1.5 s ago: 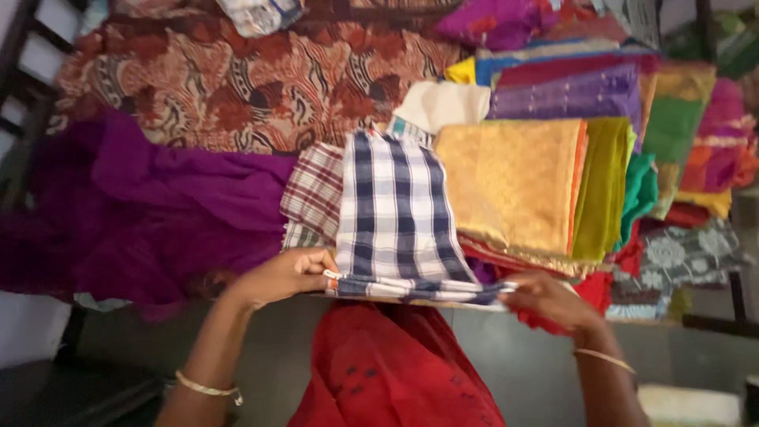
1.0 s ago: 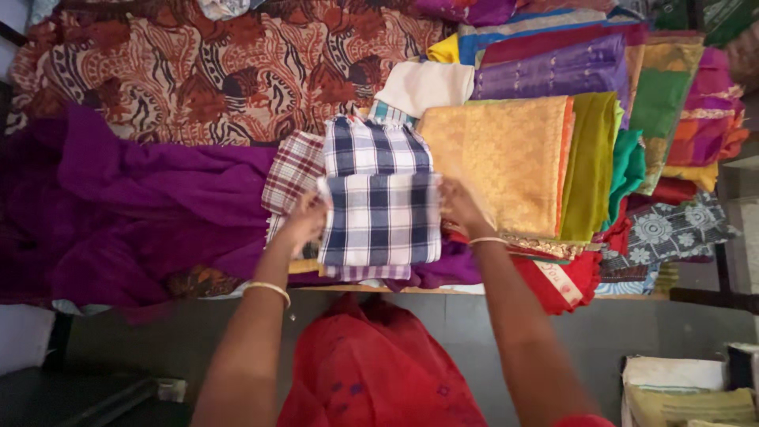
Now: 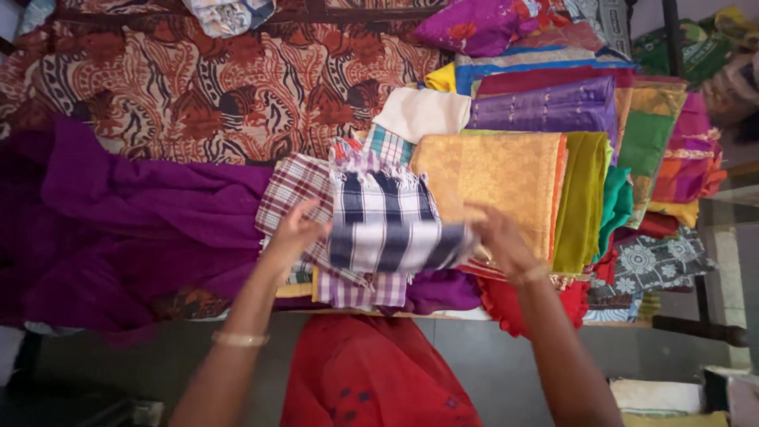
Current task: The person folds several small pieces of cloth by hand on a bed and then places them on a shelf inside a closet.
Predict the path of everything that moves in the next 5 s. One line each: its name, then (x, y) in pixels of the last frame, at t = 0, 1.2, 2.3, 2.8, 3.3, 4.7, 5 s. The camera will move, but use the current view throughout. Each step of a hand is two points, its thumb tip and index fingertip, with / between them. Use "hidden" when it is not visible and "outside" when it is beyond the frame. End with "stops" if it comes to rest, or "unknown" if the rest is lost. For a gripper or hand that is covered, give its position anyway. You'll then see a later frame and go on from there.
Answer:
navy and white checked cloth: (389, 228) (353, 264) outside outside hidden hidden hidden
left hand: (329, 228)/(317, 203) (343, 311)/(337, 300) outside outside unknown
right hand: (471, 221)/(467, 203) (378, 259)/(369, 250) outside unknown

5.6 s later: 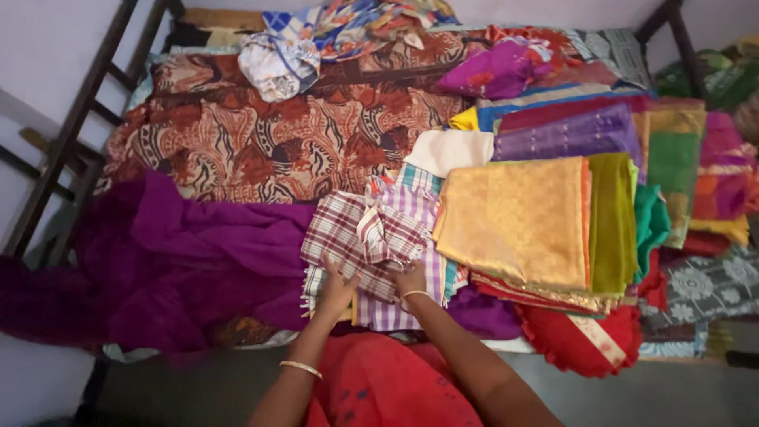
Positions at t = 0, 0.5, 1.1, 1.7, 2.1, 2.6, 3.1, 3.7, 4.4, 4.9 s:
maroon and white plaid cloth: (362, 241) (402, 145) (415, 229) (412, 231) (449, 212) (449, 222) (455, 221) (459, 224) (461, 232) (446, 226)
left hand: (360, 276)/(326, 255) (326, 215)/(330, 211) (383, 254)/(381, 256) (396, 234)/(395, 230) (387, 233)/(382, 222) (397, 248)/(392, 248) (393, 253)/(374, 235) (392, 227)/(380, 220) (405, 245)/(406, 245) (391, 234)/(391, 231)
right hand: (388, 273)/(407, 262) (422, 146)/(407, 135) (414, 260)/(415, 233) (413, 243)/(411, 239) (539, 197)/(527, 194) (534, 234)/(539, 239) (417, 241)/(417, 215) (425, 199)/(420, 206) (435, 187)/(429, 191) (474, 152)/(473, 153)

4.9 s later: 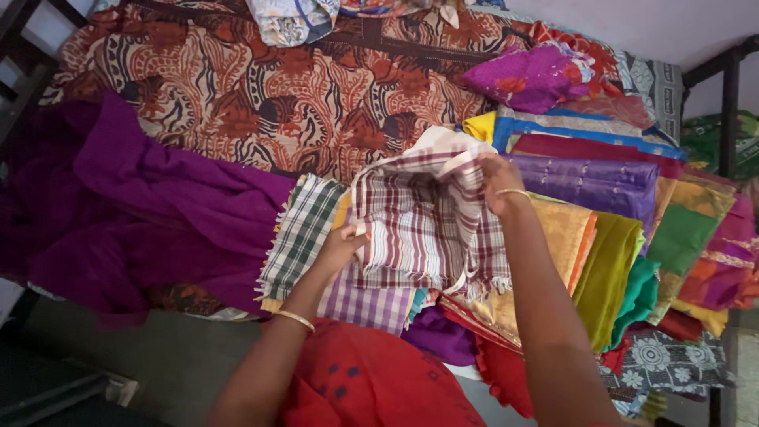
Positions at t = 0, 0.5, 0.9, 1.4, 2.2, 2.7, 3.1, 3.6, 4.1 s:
maroon and white plaid cloth: (433, 222) (440, 234) (449, 221) (447, 227) (440, 223) (442, 223) (438, 208) (461, 128) (468, 103)
left hand: (368, 236)/(370, 232) (415, 202)/(406, 203) (407, 202)/(409, 209) (406, 204)/(413, 210) (406, 173)/(407, 173) (419, 168)/(427, 168) (402, 135)/(399, 135) (349, 106)/(355, 104) (168, 64)/(177, 47)
right hand: (479, 157)/(477, 158) (436, 167)/(439, 165) (413, 201)/(420, 176) (427, 198)/(421, 192) (477, 153)/(478, 156) (429, 172)/(432, 157) (466, 154)/(466, 146) (685, 0)/outside outside

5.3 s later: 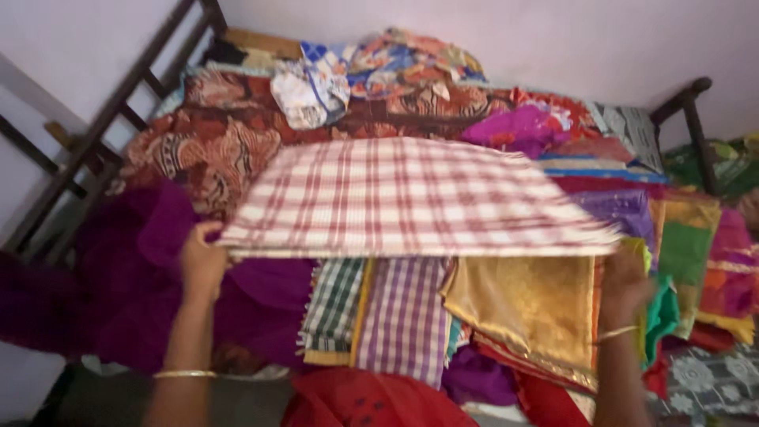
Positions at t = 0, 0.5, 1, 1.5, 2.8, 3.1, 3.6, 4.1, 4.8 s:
maroon and white plaid cloth: (409, 204) (389, 242) (353, 236) (351, 230) (471, 95) (486, 236) (446, 300) (444, 262) (440, 250)
left hand: (225, 246)/(218, 224) (256, 319)/(244, 301) (320, 304)/(307, 263) (314, 279)/(311, 262) unknown
right hand: (665, 261)/(640, 251) (570, 301)/(550, 282) (323, 292)/(320, 288) (381, 292)/(372, 270) (671, 89)/(671, 78) (651, 356)/(642, 328) (533, 426)/(527, 420) (493, 300)/(493, 297) (495, 247)/(495, 242)

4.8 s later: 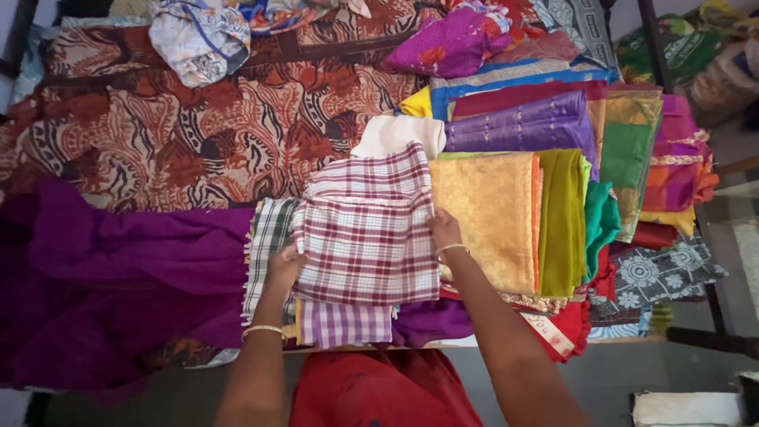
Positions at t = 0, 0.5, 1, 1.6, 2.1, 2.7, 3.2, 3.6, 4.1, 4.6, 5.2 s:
maroon and white plaid cloth: (368, 231) (364, 237) (378, 292) (385, 249) (380, 247) (352, 246) (358, 250) (333, 276) outside outside outside
left hand: (306, 252)/(298, 244) (305, 297)/(299, 289) (287, 353)/(280, 356) (333, 238)/(306, 208) (371, 326)/(369, 281) (365, 321)/(368, 296) (353, 348)/(352, 319) (306, 335)/(300, 308) outside outside outside
right hand: (427, 216)/(427, 209) (426, 286)/(435, 273) (487, 353)/(494, 348) (475, 224)/(478, 221) (436, 276)/(434, 279) (364, 296)/(356, 270) (384, 270)/(404, 253) (353, 289)/(360, 253) outside outside outside

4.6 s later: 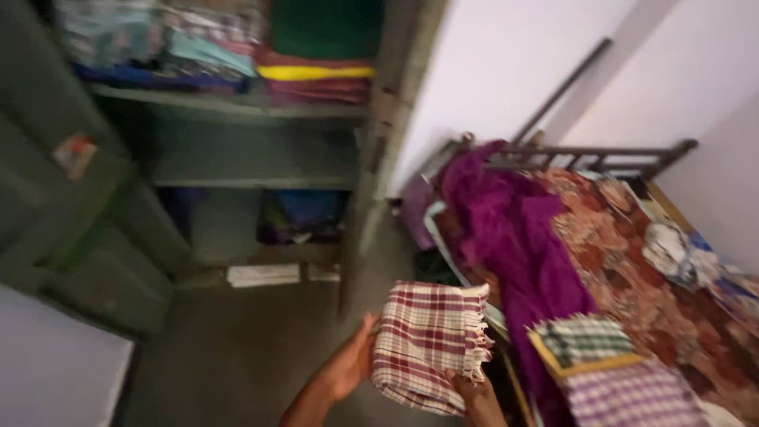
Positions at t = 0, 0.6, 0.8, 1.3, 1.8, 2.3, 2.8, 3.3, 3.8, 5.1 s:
maroon and white plaid cloth: (431, 344) (291, 215) (276, 179) outside outside hidden hidden hidden hidden hidden
purple and white gingham cloth: (634, 400) (634, 400) (634, 400) (634, 400) (634, 400) (634, 400) (634, 400) (634, 400) (696, 391) (713, 375)
left hand: (373, 314)/(387, 319) (245, 243)/(240, 216) (230, 202)/(231, 180) (168, 0)/outside outside (381, 307)/(411, 292) outside (640, 398)/(642, 386) (691, 369)/(675, 340) (676, 386)/(663, 375)
right hand: (449, 366)/(451, 355) (308, 244)/(318, 231) (288, 206)/(300, 196) (239, 12)/(249, 6) outside (419, 295)/(451, 290) outside outside outside (715, 426)/(735, 414)

